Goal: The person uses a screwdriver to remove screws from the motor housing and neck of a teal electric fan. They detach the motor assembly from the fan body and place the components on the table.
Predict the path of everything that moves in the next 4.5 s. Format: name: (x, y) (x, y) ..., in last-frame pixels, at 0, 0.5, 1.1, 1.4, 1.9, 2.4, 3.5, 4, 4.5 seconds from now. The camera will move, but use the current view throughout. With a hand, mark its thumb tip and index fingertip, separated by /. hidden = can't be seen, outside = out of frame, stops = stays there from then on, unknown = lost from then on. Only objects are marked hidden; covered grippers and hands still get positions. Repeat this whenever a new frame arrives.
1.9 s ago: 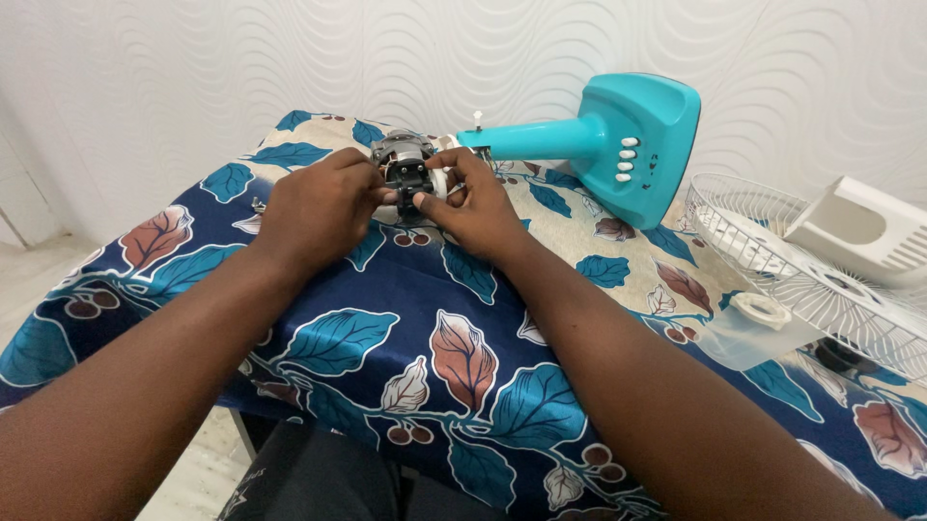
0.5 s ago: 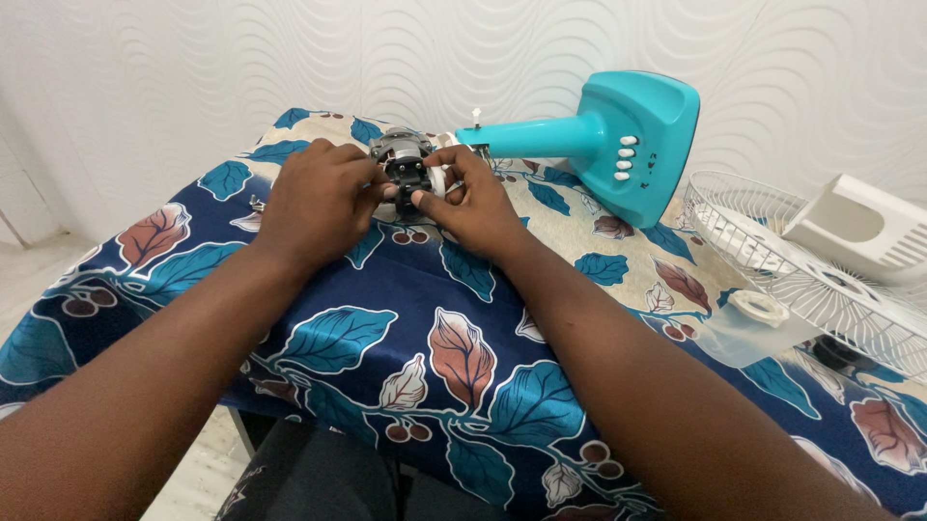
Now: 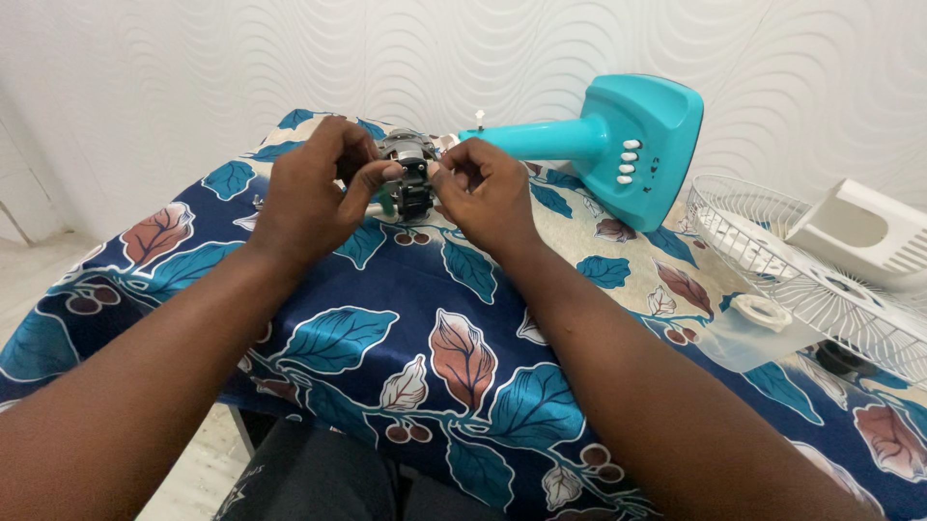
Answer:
green-handled screwdriver: hidden (406, 167) (458, 227) (454, 233) (457, 227) (447, 205) (453, 197) (481, 158) (475, 147)
left hand: (397, 170)/(368, 152) (390, 143)/(382, 145) (395, 191)/(388, 188) (395, 190)/(390, 195) (397, 189)/(389, 193) (395, 189)/(384, 191) (408, 205)/(383, 186) (409, 194)/(385, 179) (447, 234)/(414, 220)
right hand: (432, 173)/(441, 177) (410, 190)/(421, 189) (445, 220)/(439, 213) (433, 221)/(427, 215) (432, 214)/(423, 209) (443, 202)/(450, 214) (450, 172)/(461, 197) (486, 147)/(473, 157) (466, 155)/(483, 149)

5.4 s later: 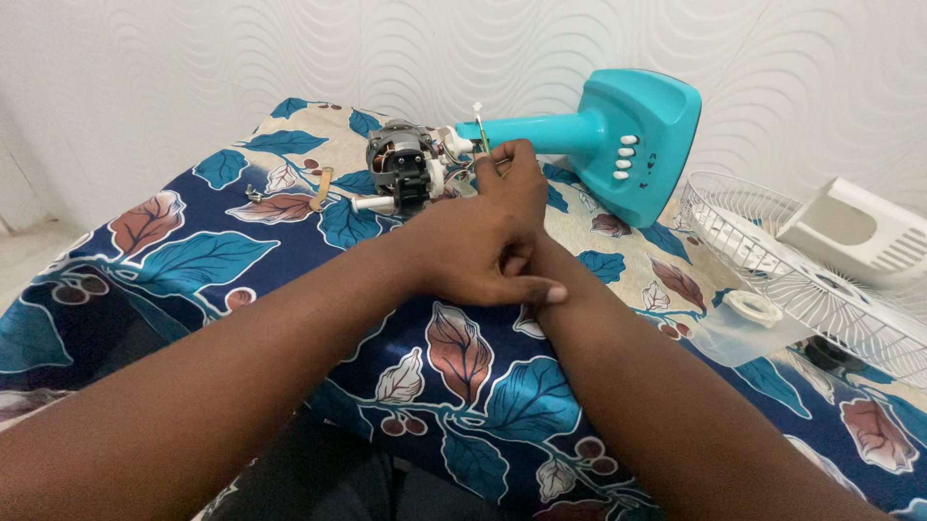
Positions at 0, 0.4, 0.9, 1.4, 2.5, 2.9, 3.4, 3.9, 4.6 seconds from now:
green-handled screwdriver: (487, 148) (476, 159) (457, 164) (422, 163) (326, 176) (324, 181) (325, 178) (328, 185) (345, 185)
left hand: (550, 294)/(494, 276) (458, 205)/(428, 204) (395, 144)/(377, 166) (418, 174)/(397, 146) (356, 186)/(346, 180) (355, 191)/(346, 182) (359, 188)/(348, 180) (361, 194)/(344, 183) (363, 180)/(349, 193)
right hand: (479, 160)/(494, 160) (471, 148)/(476, 158) (471, 152)/(494, 118) (433, 154)/(458, 137) (413, 190)/(424, 159) stops

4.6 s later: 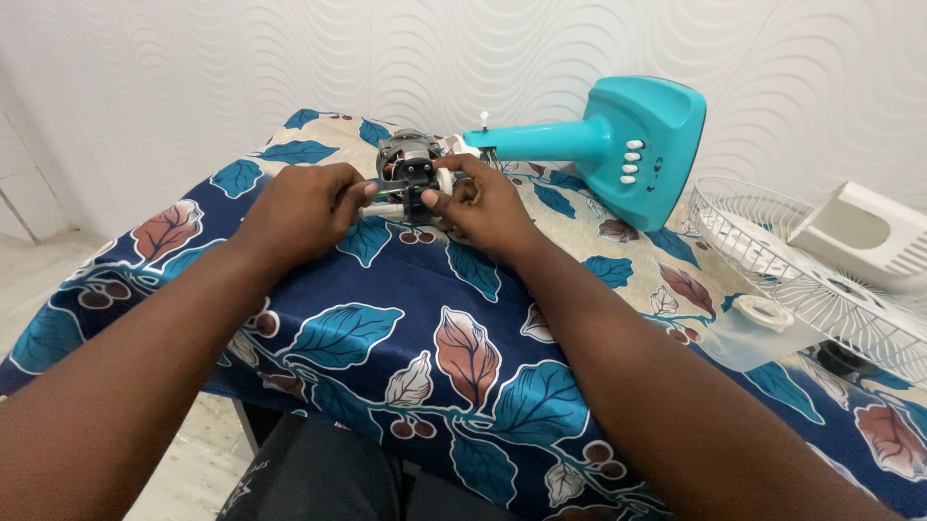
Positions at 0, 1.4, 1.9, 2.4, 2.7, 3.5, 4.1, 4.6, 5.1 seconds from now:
left hand: (374, 189)/(361, 202) (374, 230)/(350, 212) (371, 214)/(350, 212) (373, 228)/(357, 213) (374, 230)/(355, 211) (372, 226)/(356, 215) (373, 216)/(351, 213) stops
right hand: (423, 198)/(435, 168) (440, 215)/(435, 168) (439, 213)/(434, 170) (438, 204)/(434, 167) (433, 202)/(432, 167) (441, 177)/(435, 177) stops

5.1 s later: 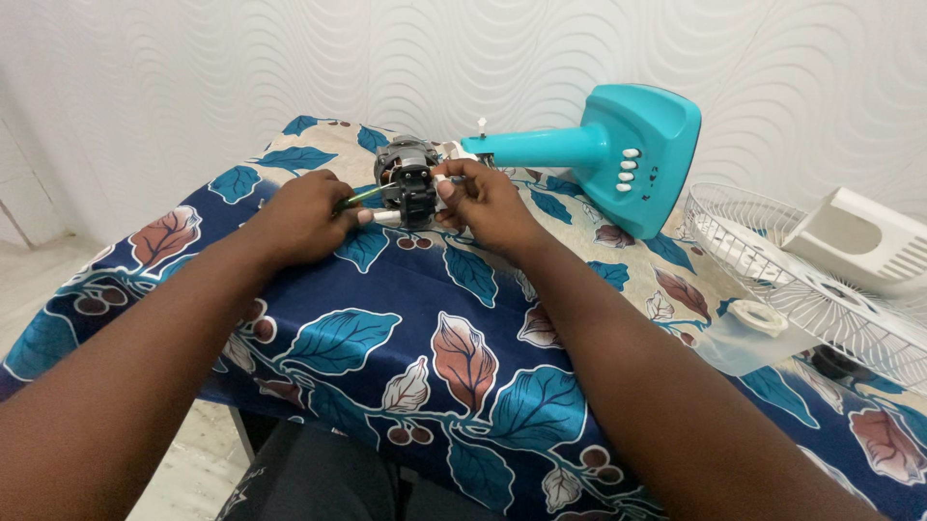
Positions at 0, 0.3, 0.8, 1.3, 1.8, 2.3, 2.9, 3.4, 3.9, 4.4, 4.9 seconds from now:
left hand: (370, 216)/(348, 215) (367, 211)/(347, 215) (367, 218)/(355, 211) (374, 235)/(353, 215) (370, 218)/(352, 216) (371, 211)/(351, 215) (371, 221)/(354, 219) stops

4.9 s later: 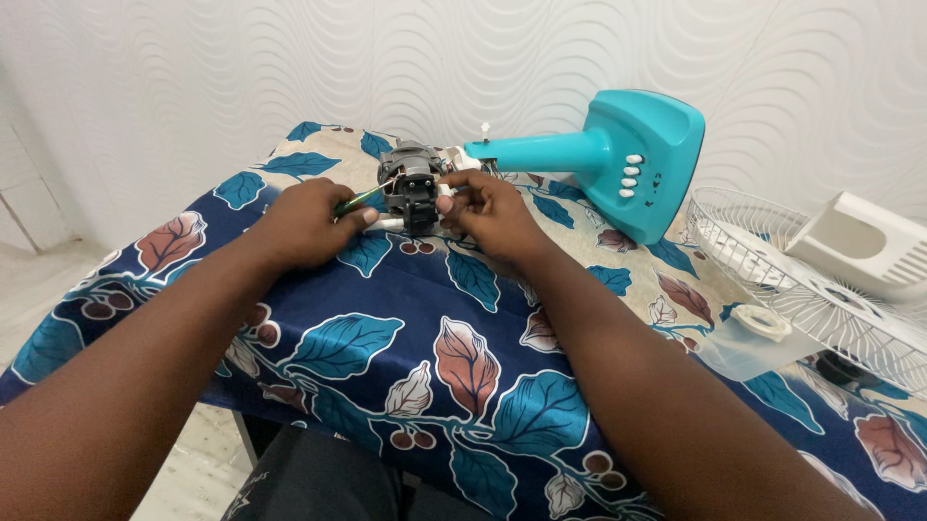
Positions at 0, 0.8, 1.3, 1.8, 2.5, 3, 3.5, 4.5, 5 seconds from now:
right hand: (436, 202)/(435, 186) (436, 204)/(437, 186) (437, 204)/(438, 188) (439, 199)/(440, 191) (447, 190)/(436, 190) (447, 190)/(437, 191) (452, 174)/(455, 222) (446, 183)/(454, 226) (459, 173)/(451, 214)

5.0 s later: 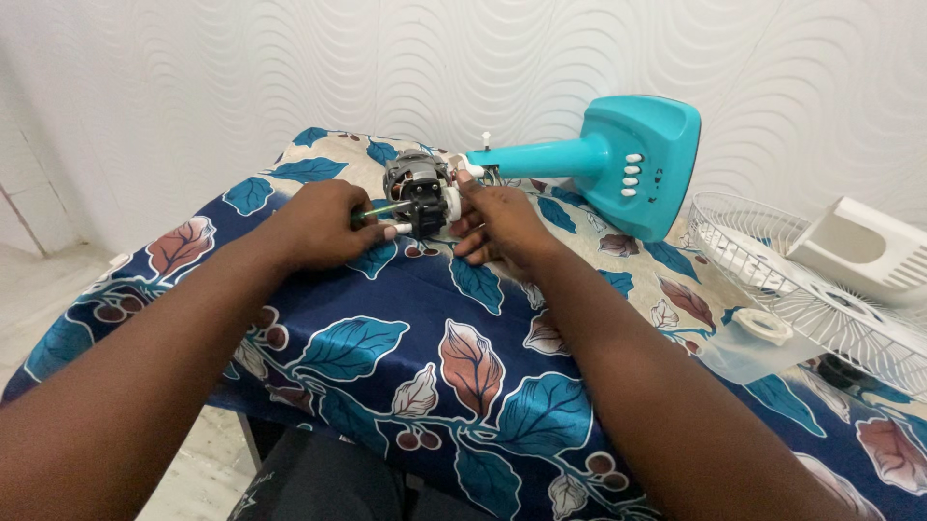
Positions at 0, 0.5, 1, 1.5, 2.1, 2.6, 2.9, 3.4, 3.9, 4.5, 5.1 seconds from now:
green-handled screwdriver: (371, 214) (371, 209) (385, 234) (377, 245) (366, 218) (359, 205) (342, 195) (341, 175) (394, 104) (398, 111) (403, 119)
teal fan base with neck: (611, 159) (611, 159) (609, 151) (552, 21) (445, 90) (409, 98) (439, 108) (439, 108) (439, 108) (474, 107) (421, 87)
gray metal fan motor assembly: (420, 192) (414, 186) (428, 194) (429, 196) (449, 225) (446, 229) (445, 233) (442, 229) (443, 220) (444, 222) (543, 203)
left hand: (391, 236)/(357, 230) (393, 235)/(361, 227) (407, 255)/(395, 234) (397, 263)/(383, 244) (409, 233)/(378, 189) (393, 203)/(381, 195) (390, 212)/(377, 226) (380, 185)/(373, 211) (417, 118)/(393, 148) (438, 114)/(413, 142) (450, 109)/(439, 143)
right hand: (465, 175)/(456, 216) (519, 153)/(524, 186) (507, 134)/(497, 144) (462, 64)/(465, 83) (426, 108)/(415, 137) (423, 124)/(423, 154) (445, 164)/(444, 185) (462, 201)/(455, 179) (463, 237)/(457, 189) (461, 260)/(458, 187) (577, 184)/(562, 163)

